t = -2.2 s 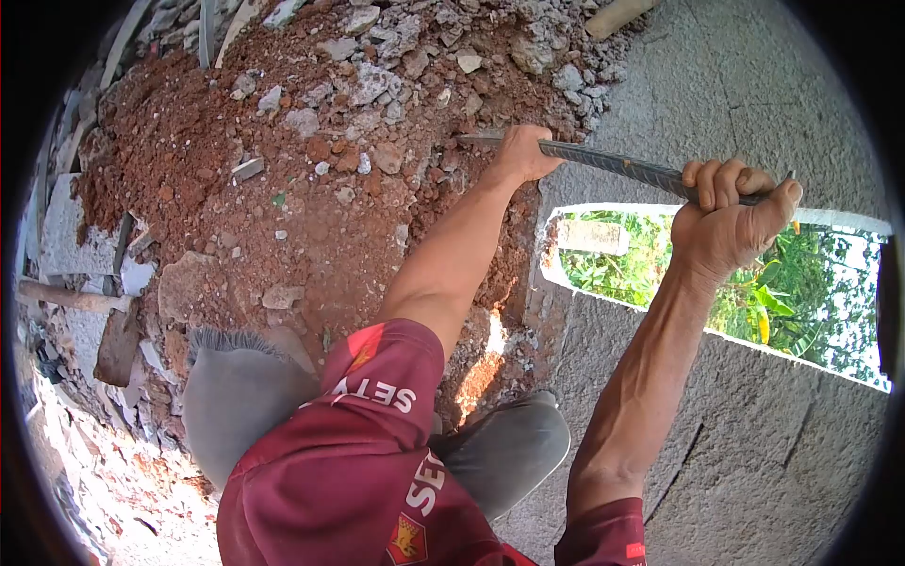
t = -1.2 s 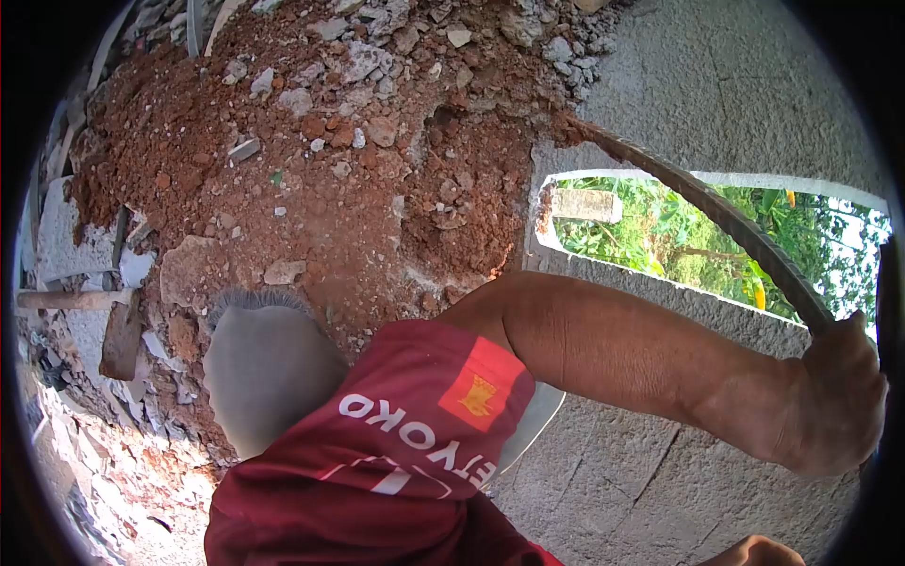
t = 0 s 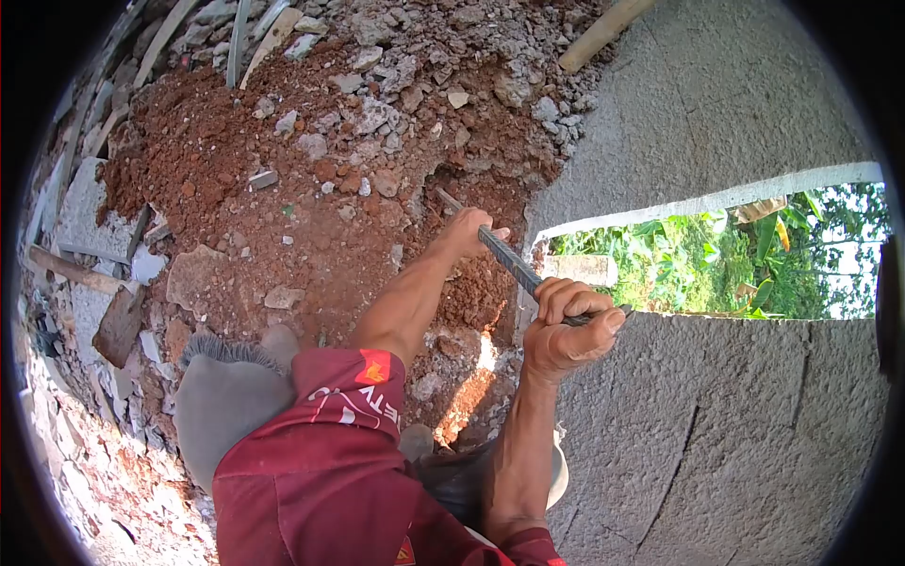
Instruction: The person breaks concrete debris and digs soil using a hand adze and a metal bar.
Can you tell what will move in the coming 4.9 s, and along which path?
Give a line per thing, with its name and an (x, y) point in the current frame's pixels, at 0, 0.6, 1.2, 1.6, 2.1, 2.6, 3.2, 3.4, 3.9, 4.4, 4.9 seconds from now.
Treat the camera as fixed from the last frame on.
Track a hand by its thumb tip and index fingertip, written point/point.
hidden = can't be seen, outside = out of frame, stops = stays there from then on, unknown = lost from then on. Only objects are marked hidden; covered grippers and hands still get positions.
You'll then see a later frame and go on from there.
ribbed metal crowbar: (512, 263) (664, 294) (492, 320) (475, 371) (674, 320) (453, 328) (602, 384) (706, 277) (571, 144) (533, 209) (643, 319)
left hand: (509, 235)/(478, 235) (752, 358)/(728, 353) (504, 288)/(488, 270) (502, 327)/(476, 340) (762, 376)/(724, 359) (471, 283)/(458, 287) (586, 312)/(546, 321) (798, 332)/(760, 328) (537, 182)/(518, 154) (530, 200)/(503, 209) (636, 302)/(596, 309)

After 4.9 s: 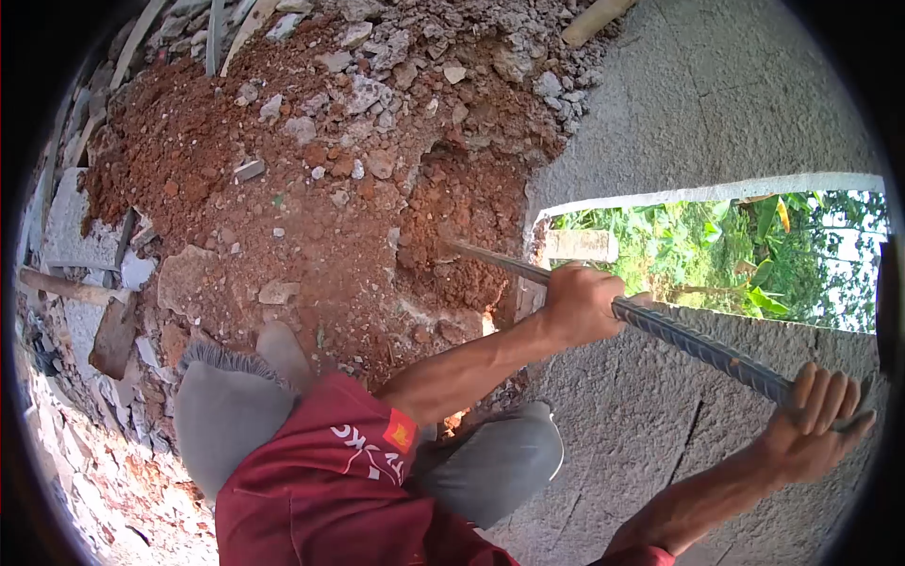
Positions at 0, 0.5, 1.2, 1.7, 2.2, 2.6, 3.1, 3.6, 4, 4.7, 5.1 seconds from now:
ribbed metal crowbar: (658, 325) (604, 156) (557, 95) (559, 67) (576, 29) (693, 96) (596, 112) (578, 96) (539, 110) (560, 118) (668, 152)
left hand: (648, 302)/(606, 307) (538, 167)/(530, 137) unknown

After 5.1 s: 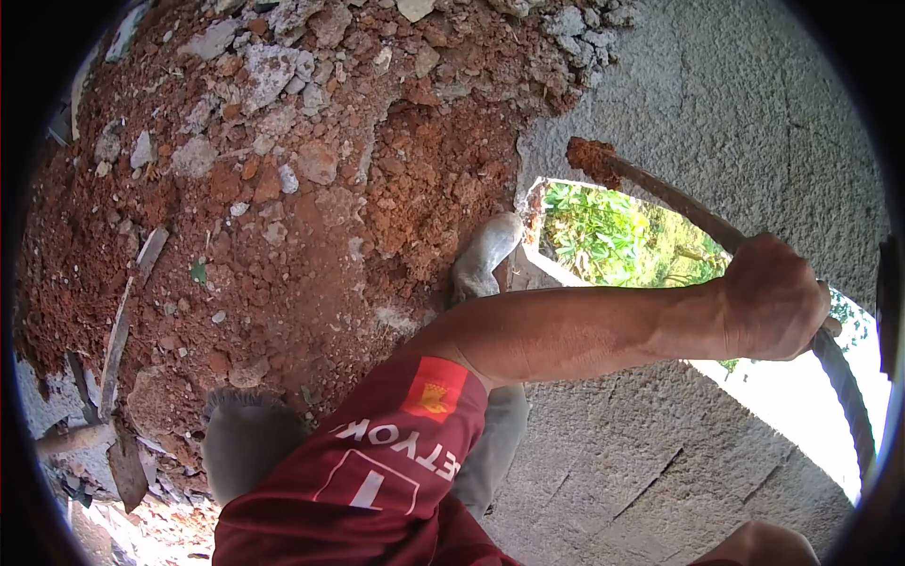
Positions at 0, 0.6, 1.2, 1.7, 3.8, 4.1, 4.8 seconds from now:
ribbed metal crowbar: (756, 262) (689, 182) (708, 202) (674, 206) (651, 211) (683, 360) (591, 323)
left hand: (813, 311)/(780, 298) (626, 168)/(587, 169) (691, 185)/(661, 193) (613, 190)/(586, 198) (596, 165)/(561, 169) (679, 319)/(628, 321) (575, 252)/(553, 242)

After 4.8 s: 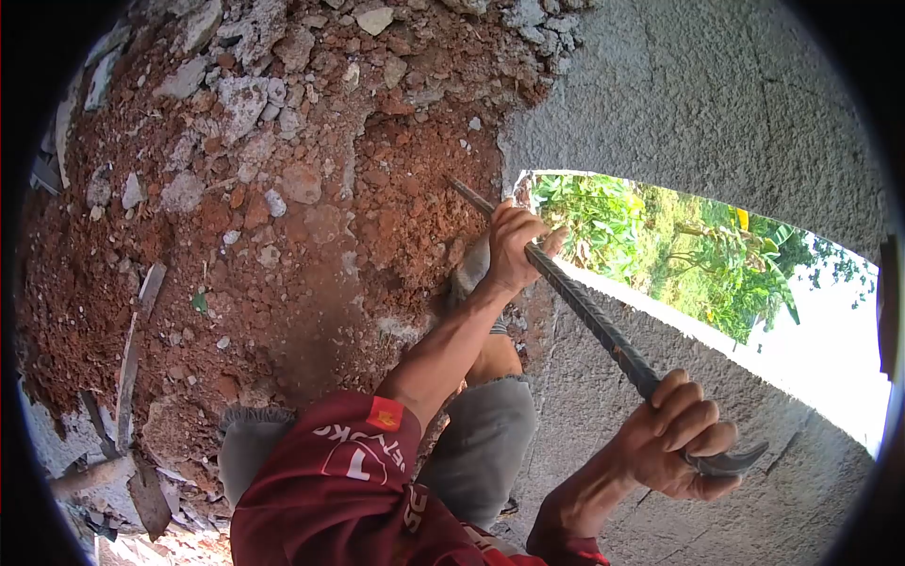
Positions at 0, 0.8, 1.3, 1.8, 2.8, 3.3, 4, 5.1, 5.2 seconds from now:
ribbed metal crowbar: (583, 307) (710, 311) (500, 388) (736, 341) (741, 350) (481, 420) hidden (653, 350) (563, 319)
left hand: (562, 239)/(539, 232) (766, 339)/(727, 331) (513, 290)/(494, 305) (779, 367)/(738, 359) (778, 399)/(741, 387) (466, 295)/(450, 318) unknown

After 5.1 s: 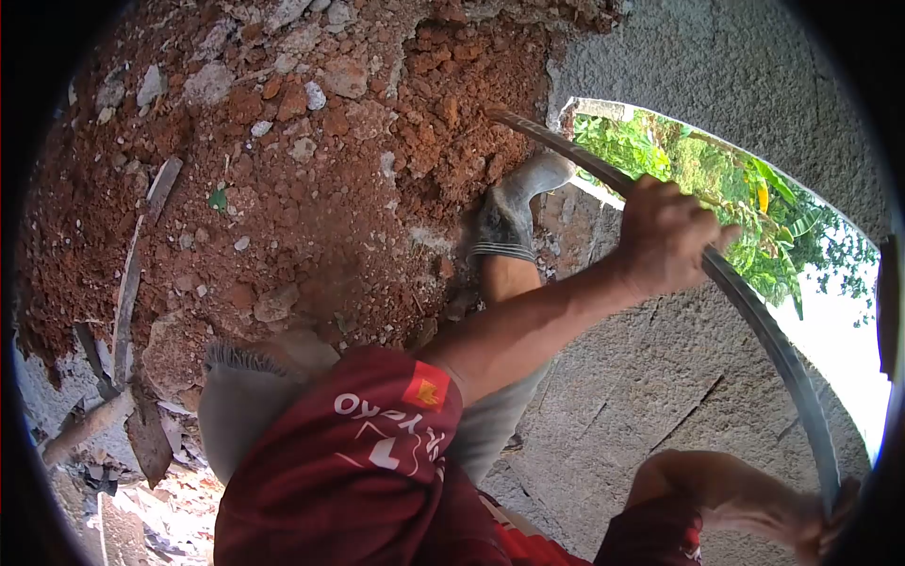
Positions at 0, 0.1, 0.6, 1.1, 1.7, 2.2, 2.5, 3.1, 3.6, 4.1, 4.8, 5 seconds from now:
ribbed metal crowbar: (721, 272) (633, 226) (566, 298) (726, 273) (542, 326) (756, 271) (626, 278) (680, 302) (608, 269) (509, 308) (651, 255) (532, 312)
left hand: (715, 232)/(681, 237) (585, 155)/(559, 166) (577, 198)/(551, 205) (717, 229)/(688, 235) (563, 232)/(543, 233) (795, 283)/(760, 270) (598, 205)/(582, 205) (690, 269)/(678, 258) (555, 199)/(553, 194) (516, 245)/(525, 235) (628, 228)/(597, 215) (536, 252)/(518, 246)

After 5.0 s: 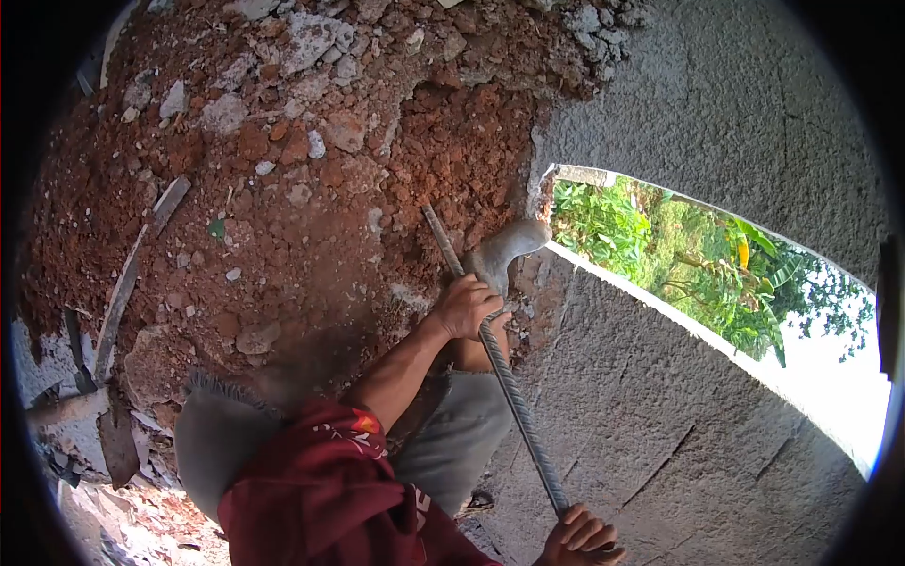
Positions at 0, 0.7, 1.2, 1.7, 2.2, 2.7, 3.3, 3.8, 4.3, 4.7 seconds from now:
ribbed metal crowbar: (502, 371) (602, 279) (587, 356) (736, 308) (657, 73) (627, 77) stops
left hand: (506, 312)/(489, 306) (550, 235)/(521, 246) (580, 276)/(551, 290) (777, 266)/(736, 274) (531, 64)/(493, 31) (295, 77)/(288, 58) (224, 283)/(194, 253) (209, 244)/(184, 216) stops
right hand: (623, 550)/(587, 550) (799, 504)/(765, 515) outside unknown

